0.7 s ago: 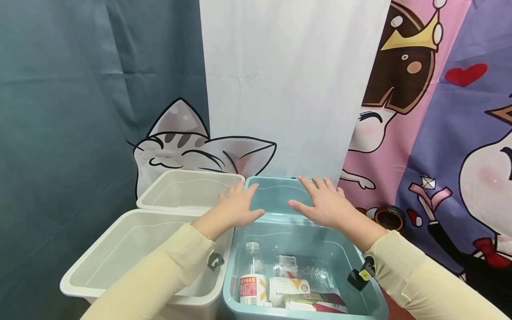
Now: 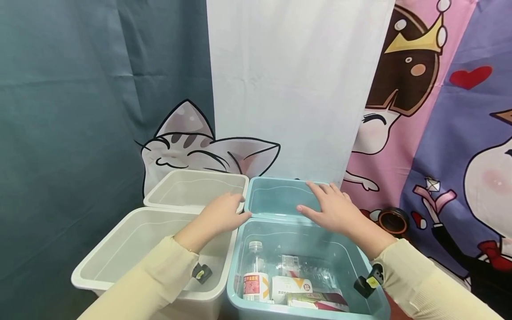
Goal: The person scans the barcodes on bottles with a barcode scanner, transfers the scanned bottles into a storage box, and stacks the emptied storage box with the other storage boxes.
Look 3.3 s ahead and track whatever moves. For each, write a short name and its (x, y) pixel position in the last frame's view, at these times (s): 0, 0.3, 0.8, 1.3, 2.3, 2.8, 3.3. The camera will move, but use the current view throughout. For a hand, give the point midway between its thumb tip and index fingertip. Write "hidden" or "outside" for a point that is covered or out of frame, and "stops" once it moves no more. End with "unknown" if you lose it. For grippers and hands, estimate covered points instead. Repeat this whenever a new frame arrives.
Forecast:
left hand: (246, 208) (244, 222) (245, 244) (243, 261) (242, 266) stops
right hand: (302, 195) (304, 198) (303, 201) (304, 202) (297, 242) (308, 283) (314, 305)

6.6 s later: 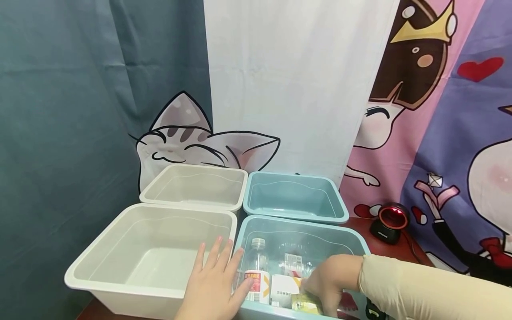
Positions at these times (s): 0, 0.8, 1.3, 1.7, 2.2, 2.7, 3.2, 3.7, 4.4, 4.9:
bottle with gold and red label: (315, 305) (314, 272) (312, 250) (310, 240) (307, 228) (307, 219) (302, 219) (297, 223) (296, 220) (294, 217)
left hand: (246, 266) (250, 282) (250, 281) (251, 281) (250, 279) (260, 237) (274, 201) (284, 203) (286, 199) (283, 198)
right hand: (321, 314) (320, 273) (313, 252) (311, 243) (310, 232) (307, 223) (304, 222) (297, 225) stops

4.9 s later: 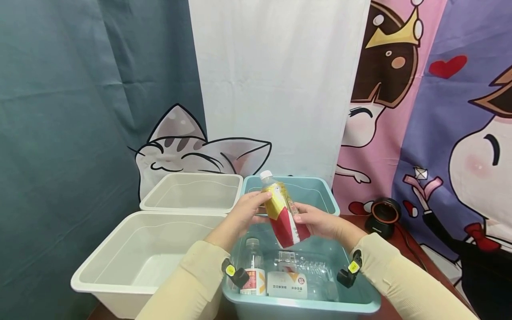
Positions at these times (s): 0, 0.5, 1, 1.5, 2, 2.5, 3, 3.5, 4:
bottle with gold and red label: (282, 212) (276, 214) (272, 210) (274, 210) (275, 208) (279, 205) (281, 205) (281, 206) (281, 209)
right hand: (285, 217) (277, 220) (279, 215) (282, 215) (286, 216) (289, 207) (290, 208) (288, 208) (287, 214)

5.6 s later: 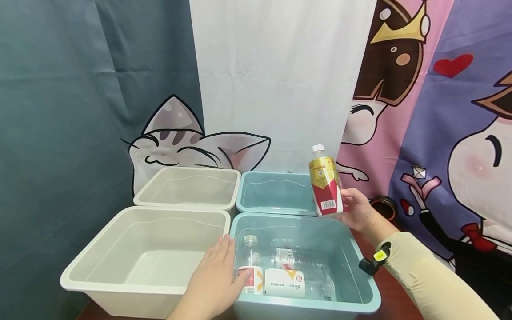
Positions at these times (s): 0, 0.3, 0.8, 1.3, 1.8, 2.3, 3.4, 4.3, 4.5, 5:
bottle with gold and red label: hidden (348, 181) (375, 186) (387, 191) (391, 193) (386, 197) (382, 195) (354, 167) (341, 165) (305, 175)

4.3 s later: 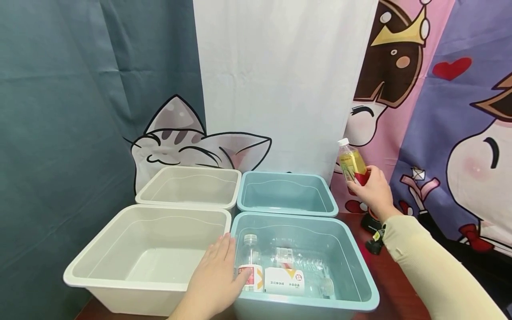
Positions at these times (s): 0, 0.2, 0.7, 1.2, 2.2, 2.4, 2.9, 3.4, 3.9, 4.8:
bottle with gold and red label: (354, 168) (341, 166) (305, 175) (285, 195) hidden hidden hidden hidden hidden hidden
left hand: (240, 256) (239, 255) (229, 257) stops
right hand: (358, 176) (345, 174) (310, 180) (292, 198) (293, 211) (296, 209) (295, 211) (286, 216) (281, 193) (271, 253)

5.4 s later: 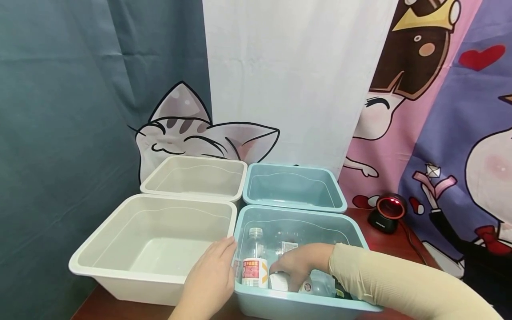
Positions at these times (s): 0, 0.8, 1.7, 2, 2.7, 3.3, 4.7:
clear bottle with white and orange label: (301, 284) (305, 259) (304, 233) (301, 225) (293, 208) (290, 202) (283, 204)
right hand: (281, 290) (283, 248) (291, 210) (293, 197) (295, 179) (302, 173) (289, 204)

